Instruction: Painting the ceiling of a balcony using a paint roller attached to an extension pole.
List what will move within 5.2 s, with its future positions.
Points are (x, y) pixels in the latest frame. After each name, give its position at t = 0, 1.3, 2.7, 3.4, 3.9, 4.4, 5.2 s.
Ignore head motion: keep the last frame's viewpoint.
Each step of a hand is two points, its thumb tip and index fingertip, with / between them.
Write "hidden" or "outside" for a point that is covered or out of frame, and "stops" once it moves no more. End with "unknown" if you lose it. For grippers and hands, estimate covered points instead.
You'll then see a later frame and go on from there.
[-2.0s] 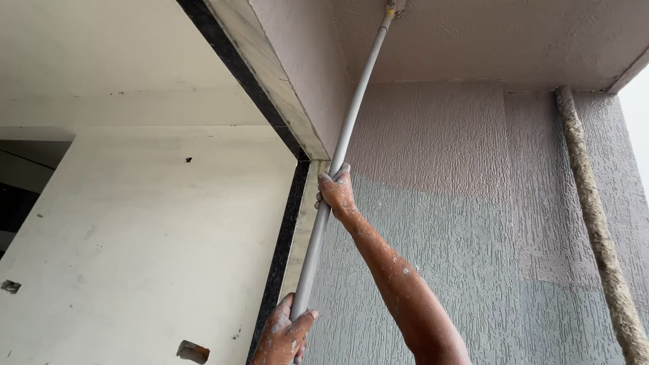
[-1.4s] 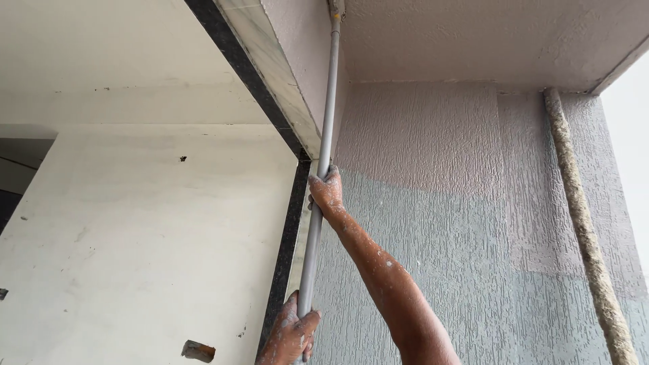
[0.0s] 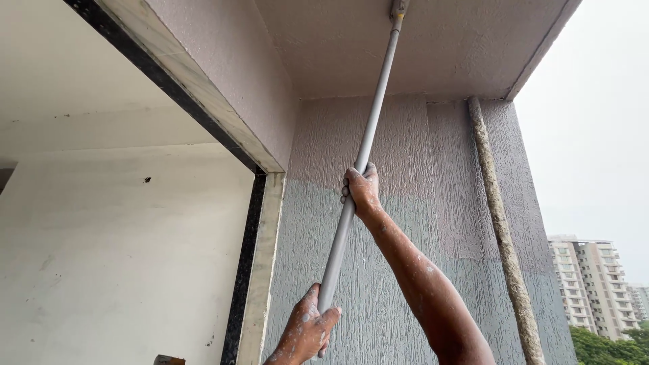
paint roller on gray extension pole: (363, 157) (347, 129) (285, 180) (451, 124) (458, 98) (366, 120) (235, 150)
left hand: (340, 307)/(329, 290) (311, 276)/(306, 265) (271, 347)/(265, 320) (413, 248)/(403, 239) (429, 214)/(413, 201) (345, 257)/(338, 251) (226, 307)/(224, 299)
right hand: (347, 171)/(355, 165) (330, 144)/(343, 139) (268, 200)/(278, 191) (432, 134)/(442, 133) (442, 105)/(444, 105) (351, 127)/(365, 122) (222, 171)/(235, 164)

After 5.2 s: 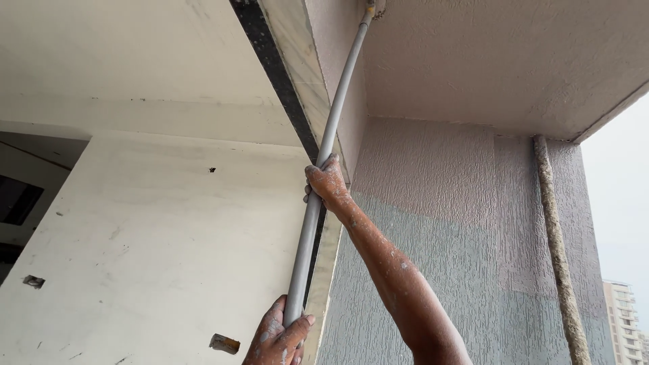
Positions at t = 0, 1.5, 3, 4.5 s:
paint roller on gray extension pole: (327, 147) (591, 131) (553, 152) outside
left hand: (311, 317)/(302, 305) (551, 291)/(525, 274) (521, 304)/(497, 293) unknown
right hand: (307, 168)/(320, 161) (552, 147)/(561, 146) (521, 164)/(530, 161) outside

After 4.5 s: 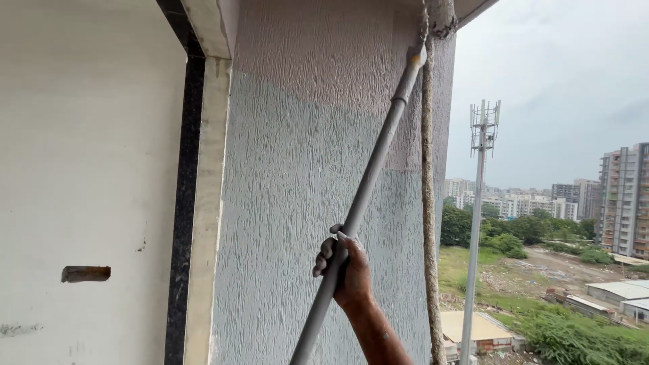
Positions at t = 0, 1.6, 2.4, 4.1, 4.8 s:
paint roller on gray extension pole: (363, 198) outside outside hidden hidden
right hand: (346, 238)/(334, 234) outside outside outside unknown

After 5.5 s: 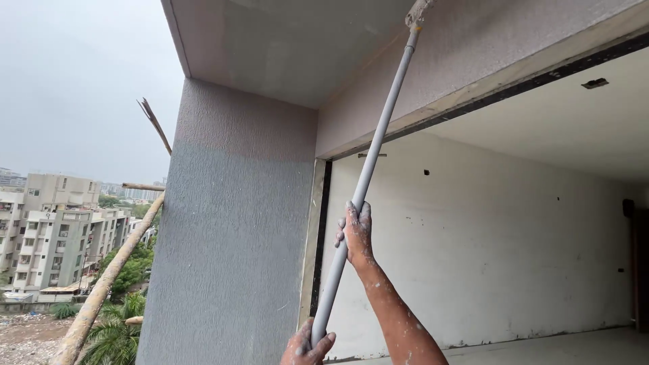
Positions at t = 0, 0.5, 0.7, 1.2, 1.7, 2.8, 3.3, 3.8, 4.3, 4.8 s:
paint roller on gray extension pole: (363, 185) (386, 111) (387, 93) (377, 65) (311, 55) (182, 55) (201, 53) (266, 73) (333, 74) (376, 50)
left hand: (331, 333)/(323, 329) (363, 219)/(353, 215) (361, 197)/(350, 194) (349, 172)/(339, 169) (286, 178)/(278, 173) (186, 194)/(179, 200) (208, 197)/(203, 196) (254, 208)/(248, 202) (305, 196)/(296, 188) (344, 162)/(333, 160)
right hand: (349, 203)/(351, 208) (376, 111)/(379, 118) (378, 93)/(380, 99) (366, 64)/(371, 71) (296, 62)/(310, 62) (171, 71)/(198, 60) (190, 67)/(202, 65) (254, 83)/(261, 84) (318, 83)/(325, 82) (357, 59)/(365, 59)

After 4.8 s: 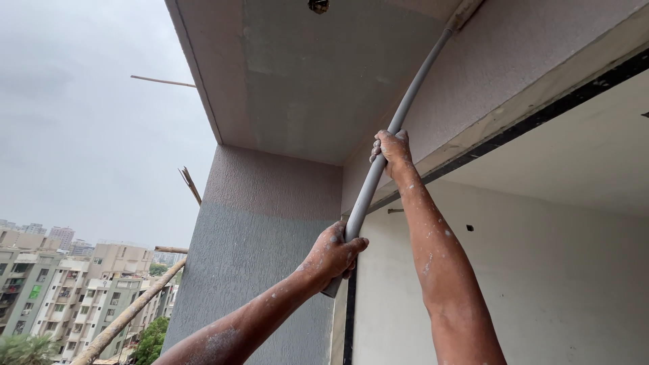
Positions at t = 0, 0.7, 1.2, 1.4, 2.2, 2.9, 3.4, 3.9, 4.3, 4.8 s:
paint roller on gray extension pole: (394, 127) (292, 110) (214, 122) (189, 122) (222, 129) (328, 137) (382, 125) (405, 104) (347, 118) (249, 131)
left hand: (367, 242)/(355, 238) (258, 254)/(252, 248) (186, 274)/(183, 279) (168, 277)/(166, 276) (205, 289)/(200, 287) (295, 285)/(289, 280) (351, 261)/(339, 253) (374, 232)/(360, 231) (319, 263)/(308, 258) (238, 281)/(231, 280)
right hand: (377, 134)/(385, 134) (276, 124)/(289, 120) (199, 134)/(220, 125) (175, 137)/(201, 126) (208, 142)/(230, 135) (312, 147)/(322, 145) (362, 137)/(372, 134) (384, 113)/(390, 112) (328, 131)/(342, 126) (234, 144)/(252, 137)

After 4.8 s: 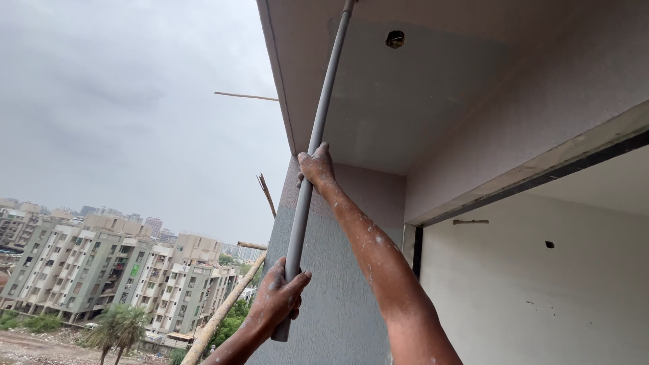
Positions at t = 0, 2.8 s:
paint roller on gray extension pole: (315, 142) outside
left hand: (306, 275)/(300, 275) outside
right hand: (301, 154)/(317, 147) outside

